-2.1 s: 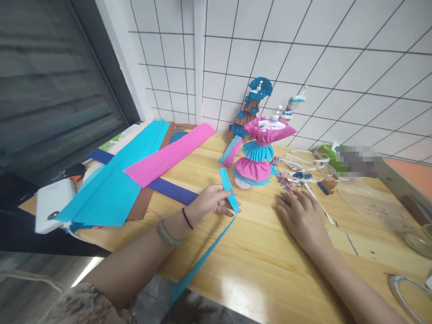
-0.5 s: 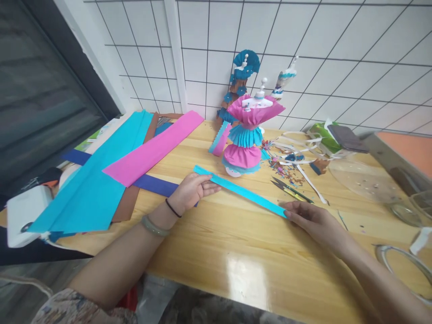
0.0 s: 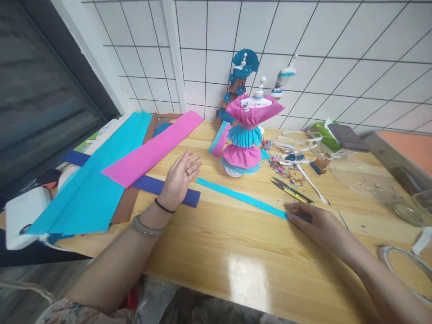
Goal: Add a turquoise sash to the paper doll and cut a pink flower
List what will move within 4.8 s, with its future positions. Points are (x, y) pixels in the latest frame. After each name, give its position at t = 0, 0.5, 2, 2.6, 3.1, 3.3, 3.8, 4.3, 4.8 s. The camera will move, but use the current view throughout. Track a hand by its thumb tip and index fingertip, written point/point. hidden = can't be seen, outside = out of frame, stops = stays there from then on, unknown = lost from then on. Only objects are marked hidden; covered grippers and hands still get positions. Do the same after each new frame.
narrow turquoise paper strip: (243, 198) (269, 208) (251, 200) (252, 203) (255, 205) stops
left hand: (188, 153)/(194, 151) (204, 171)/(232, 169) (229, 201)/(231, 204) (224, 198)/(225, 199) (223, 193)/(222, 197) (223, 193)/(221, 196) (224, 190)/(218, 193) stops
right hand: (289, 216)/(287, 210) (225, 211)/(220, 206) (281, 218)/(273, 211) (286, 219)/(282, 217) (292, 220)/(290, 220) (294, 219)/(293, 220) (293, 218)/(295, 222) (294, 216)/(297, 223) (297, 218)/(299, 223)

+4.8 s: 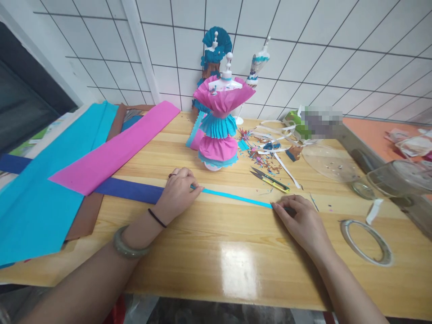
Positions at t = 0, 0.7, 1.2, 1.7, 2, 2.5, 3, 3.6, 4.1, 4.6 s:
right hand: (275, 205)/(277, 210) (283, 206)/(286, 213) (283, 206)/(286, 212) (272, 208)/(268, 195) (215, 224)/(209, 200) (220, 228)/(222, 202) (246, 233)/(253, 207) (271, 227)/(277, 209) (274, 210)/(272, 205) (272, 212)/(268, 205)

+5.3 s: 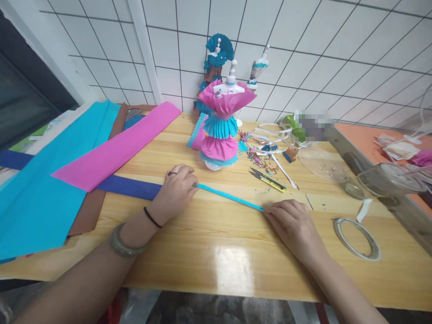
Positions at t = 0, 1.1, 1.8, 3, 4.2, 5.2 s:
left hand: (196, 187)/(196, 187) (197, 188)/(195, 192) (197, 188)/(193, 191) (194, 188)/(189, 191) (186, 186)/(186, 177) (199, 203)/(200, 200)
right hand: (268, 215)/(265, 212) (283, 219)/(280, 218) (285, 216)/(289, 222) (290, 212)/(293, 215) (293, 210)/(291, 205) (289, 223)/(280, 211)

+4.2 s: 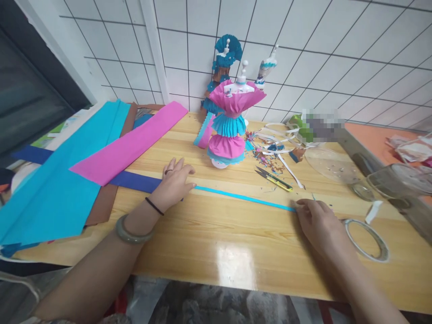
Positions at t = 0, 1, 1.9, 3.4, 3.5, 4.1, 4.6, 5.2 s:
narrow turquoise paper strip: (244, 198) (245, 198) (246, 198) (259, 203) (262, 203) (222, 191) (225, 190) (225, 190)
left hand: (193, 183)/(192, 174) (206, 199)/(206, 197) (217, 201)/(235, 191) (200, 201)/(202, 189) (200, 201)/(202, 189) (202, 195)/(204, 192) (209, 188)/(214, 186) (208, 184)/(216, 182)
right hand: (299, 210)/(297, 204) (295, 222)/(286, 209) (287, 221)/(265, 201) (228, 202)/(228, 205) (228, 201)/(229, 204) (229, 196)/(229, 198) (231, 188)/(226, 181) (229, 193)/(229, 202)

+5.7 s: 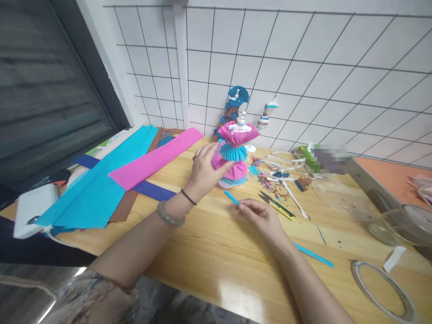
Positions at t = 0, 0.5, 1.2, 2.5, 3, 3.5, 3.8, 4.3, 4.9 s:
narrow turquoise paper strip: (234, 200) (231, 203) (251, 175) (244, 160) (242, 163) (250, 172) (249, 176) (247, 178) (253, 172)
pink and turquoise paper doll: (234, 152) (236, 152) (240, 160) (239, 160) (233, 162) (235, 164) (231, 164) (235, 166) (231, 165)
left hand: (232, 164)/(221, 144) (244, 151)/(238, 142) (249, 160)/(247, 150) (248, 163)/(245, 141) (242, 170)/(246, 142) (233, 165)/(236, 142) (239, 135)/(240, 119) (247, 141)/(259, 126) (238, 130)/(239, 110)
right hand: (239, 206)/(237, 211) (237, 208)/(234, 210) (256, 177)/(259, 180) (249, 164)/(251, 164) (246, 167)/(248, 168) (249, 172)/(253, 174) (247, 178)/(250, 180) (247, 180)/(249, 181) (245, 173)/(247, 174)

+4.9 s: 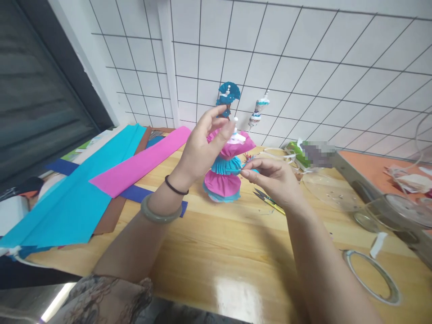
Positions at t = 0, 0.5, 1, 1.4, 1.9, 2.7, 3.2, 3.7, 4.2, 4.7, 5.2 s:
narrow turquoise paper strip: (250, 171) (244, 177) (238, 182) (251, 198) (240, 190) (244, 174) (241, 164) stops
left hand: (235, 128)/(234, 106) (262, 167)/(247, 168) unknown
right hand: (243, 173)/(244, 174) (244, 173)/(244, 174) (244, 181)/(242, 182) (241, 189)/(241, 192) (241, 196)/(238, 202) (244, 175)/(244, 176) (248, 167)/(247, 168) (242, 166)/(246, 170) (242, 166)/(242, 167) stops

